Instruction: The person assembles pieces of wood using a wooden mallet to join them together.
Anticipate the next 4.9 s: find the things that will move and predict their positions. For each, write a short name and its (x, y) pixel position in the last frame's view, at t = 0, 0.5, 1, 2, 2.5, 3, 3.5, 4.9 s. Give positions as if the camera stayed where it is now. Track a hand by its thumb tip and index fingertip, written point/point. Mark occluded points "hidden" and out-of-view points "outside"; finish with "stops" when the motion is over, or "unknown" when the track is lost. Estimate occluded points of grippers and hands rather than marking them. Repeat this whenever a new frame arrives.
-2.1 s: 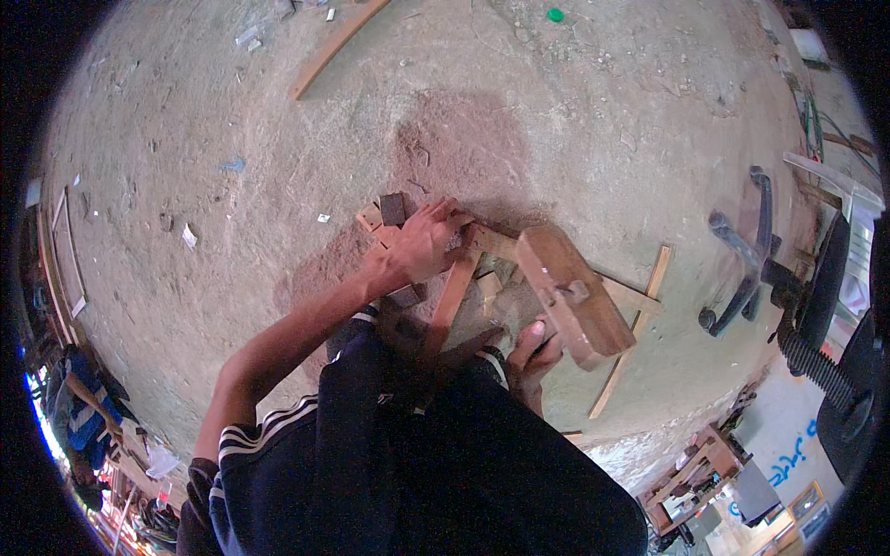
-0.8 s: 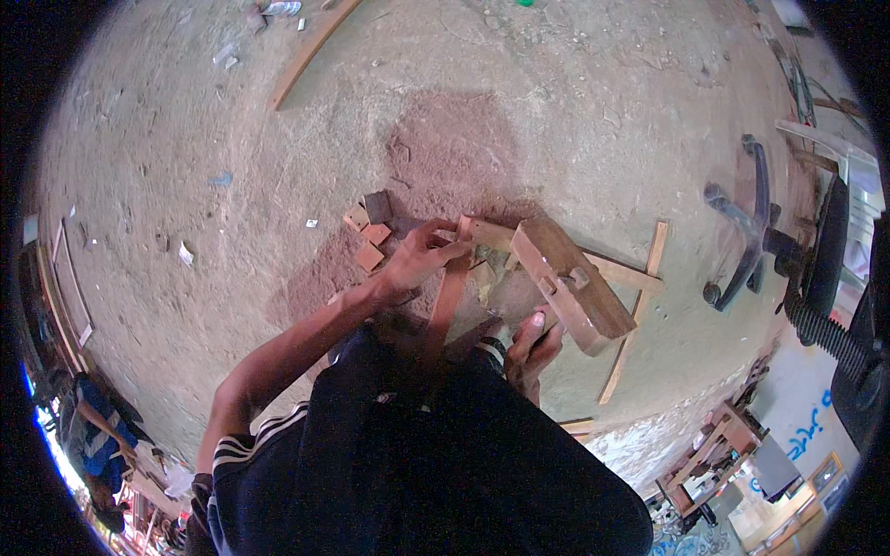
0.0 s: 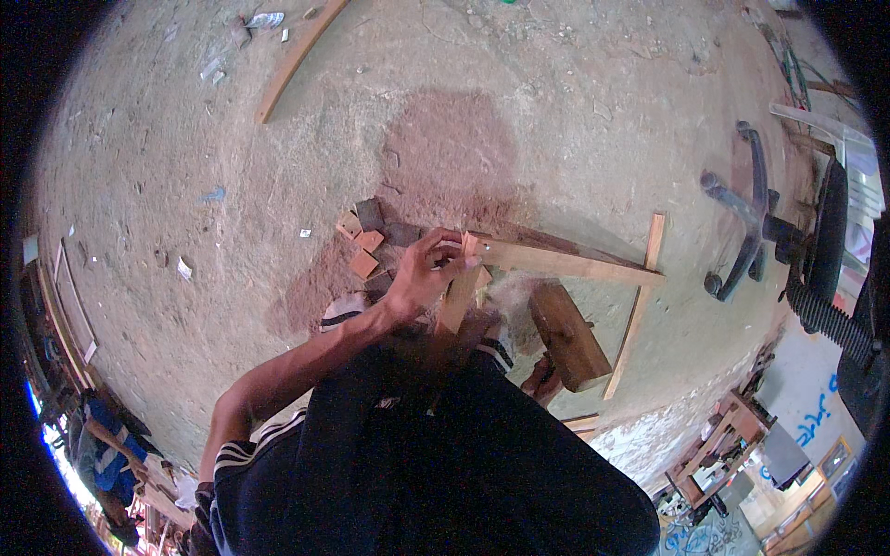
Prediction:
wooden mallet: (569, 335) (572, 332) (573, 327) (559, 326) (559, 325) (553, 304) (505, 220) (506, 193)
L-shaped wooden frame: (512, 256) (514, 258) (511, 258) (505, 254) (499, 237) (498, 235) (467, 241) (486, 233)
left hand: (473, 260)/(467, 238) (473, 251)/(478, 242) (462, 245)/(481, 256) (460, 244)/(477, 249) (443, 254)/(440, 232) (458, 245)/(471, 210) (453, 241)/(463, 214) (456, 241)/(465, 218)
right hand: (541, 361)/(548, 354) (545, 355)/(553, 348) (546, 353)/(554, 345) (535, 353)/(546, 344) (533, 352)/(545, 343) (520, 336)/(528, 329) (517, 275)/(523, 261) (522, 251)/(521, 228)

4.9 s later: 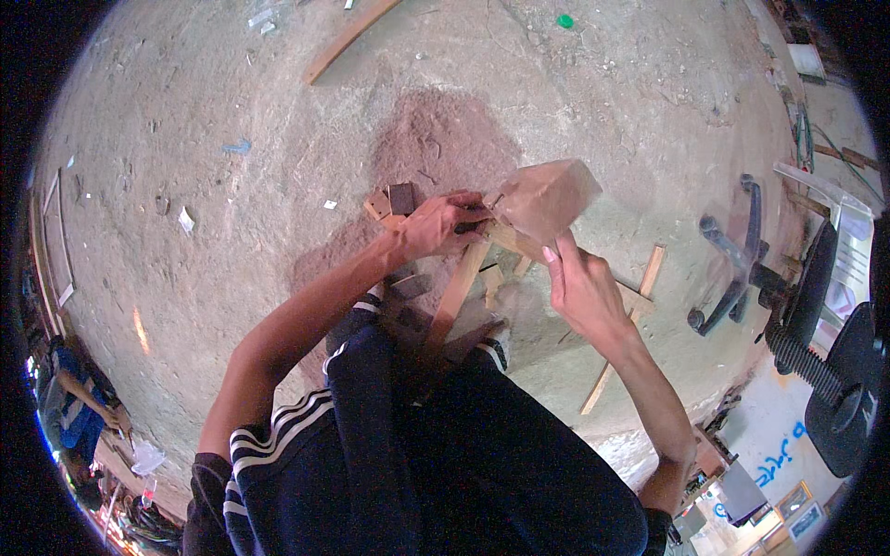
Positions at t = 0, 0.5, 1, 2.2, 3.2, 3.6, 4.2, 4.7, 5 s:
wooden mallet: (542, 203) (531, 209) (566, 209) (558, 216) (603, 295) (597, 296) (520, 260) (534, 250) (548, 289)
L-shaped wooden frame: (506, 238) (508, 243) (513, 239) (512, 240) (511, 240) (510, 239) (467, 263) stops
right hand: (548, 258)/(550, 237) (553, 267)/(555, 249) (561, 268)/(567, 251) (562, 272)/(566, 253) (540, 311)/(543, 296) (532, 305)/(531, 291) (503, 292)/(504, 290) (516, 292)/(517, 282) (516, 303)/(522, 282)

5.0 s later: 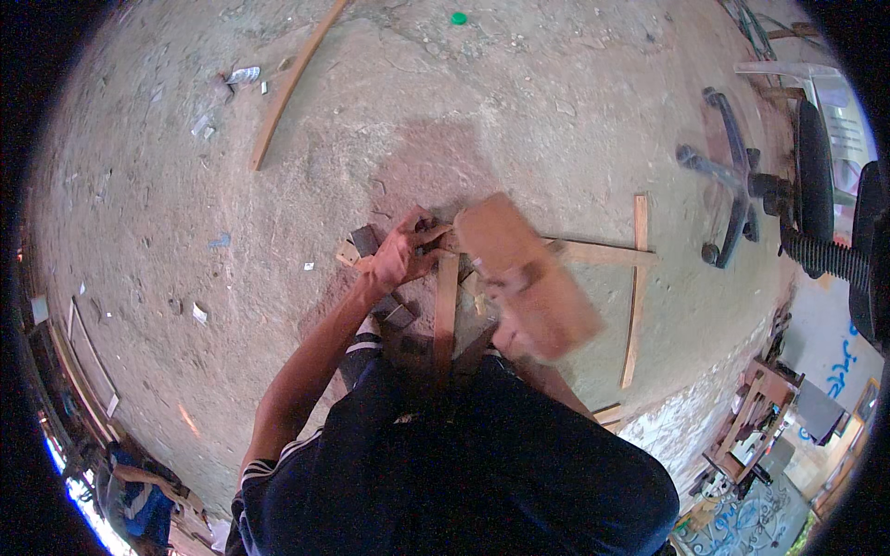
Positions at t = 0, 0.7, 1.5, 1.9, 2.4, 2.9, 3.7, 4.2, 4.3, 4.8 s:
wooden mallet: (526, 278) (528, 246) (541, 263) (540, 266) (536, 257) (536, 260) (540, 264) (516, 221) (523, 219) (506, 160)
L-shaped wooden frame: (448, 271) (464, 244) (463, 243) (462, 243) (459, 242) (463, 243) (466, 243) (484, 245) stops
left hand: (439, 255)/(450, 228) (438, 253)/(447, 227) (438, 254)/(441, 224) (435, 252)/(439, 219) (440, 259)/(447, 225) (453, 260)/(447, 220) (456, 256)/(449, 225) (459, 251)/(450, 228) (458, 252)/(450, 228) (444, 259)/(435, 244)
right hand: (498, 302)/(499, 280) (508, 287)/(514, 272) (528, 302)/(535, 291) (523, 305)/(531, 290) (521, 297)/(527, 282) (521, 299)/(529, 282) (529, 298)/(531, 286) (513, 264)/(523, 243) (512, 264)/(522, 242) (531, 193)/(535, 183)

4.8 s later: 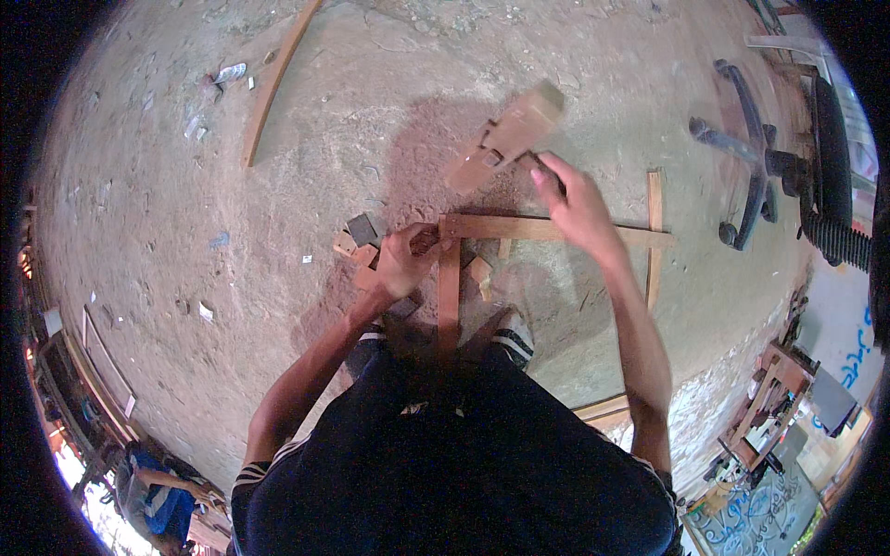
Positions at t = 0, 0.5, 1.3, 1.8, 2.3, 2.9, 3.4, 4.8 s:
wooden mallet: (505, 138) (472, 148) (478, 127) (474, 158) (489, 120) (482, 128) (503, 134) (574, 306)
L-shaped wooden frame: (489, 227) (486, 228) (488, 231) (490, 233) (489, 235) (489, 236) (488, 245) (499, 256)
left hand: (447, 245)/(437, 229) (438, 253)/(433, 249) (438, 254)/(435, 251) (441, 254)/(435, 251) (436, 257)/(433, 253) (440, 261)/(433, 254) (439, 267)/(430, 238) (460, 264)/(451, 235)
right hand: (533, 172)/(538, 161) (501, 142)/(520, 160) (499, 139)/(512, 149) (501, 155)/(519, 164) (505, 135)/(516, 149) (506, 133)/(521, 149) (527, 148)/(528, 167) (592, 332)/(581, 355)

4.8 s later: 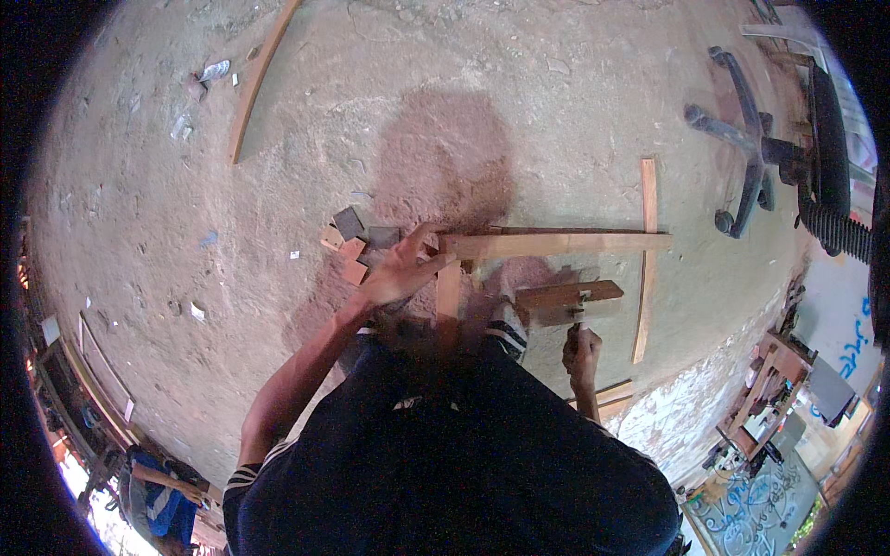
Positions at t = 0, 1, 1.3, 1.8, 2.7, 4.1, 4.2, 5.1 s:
wooden mallet: (567, 296) (577, 314) stops
small wooden block: hidden hidden hidden (450, 275) (414, 220) stops
left hand: (450, 256)/(441, 226) (433, 253)/(432, 253) (430, 254)/(432, 253) (429, 257)/(434, 252) (432, 255)/(432, 243) (438, 263)/(432, 252) (439, 264)/(432, 253) (448, 262)/(438, 228)
right hand: (587, 323)/(576, 346) (467, 288)/(483, 263) (467, 280)/(488, 257) (465, 278)/(476, 264) (461, 284)/(456, 273) (457, 264)/(452, 260) (459, 262)/(454, 258) (463, 265)/(460, 256)

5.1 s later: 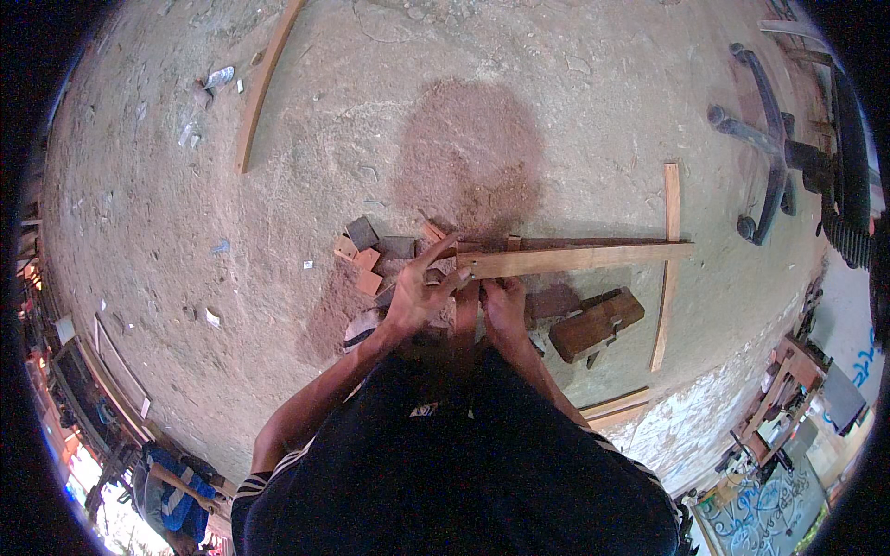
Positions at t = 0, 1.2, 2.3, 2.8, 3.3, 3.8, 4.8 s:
left hand: (465, 272)/(454, 236) (469, 267)/(465, 240) (462, 280)/(463, 237) (463, 281)/(465, 244) (463, 283)/(465, 247) (452, 275)/(453, 233) (464, 272)/(473, 244)
right hand: (481, 272)/(477, 263) (482, 280)/(485, 275) (463, 299)/(479, 283) (462, 299)/(476, 285) (462, 300)/(476, 286) (459, 301)/(478, 284) (496, 289)/(496, 290)

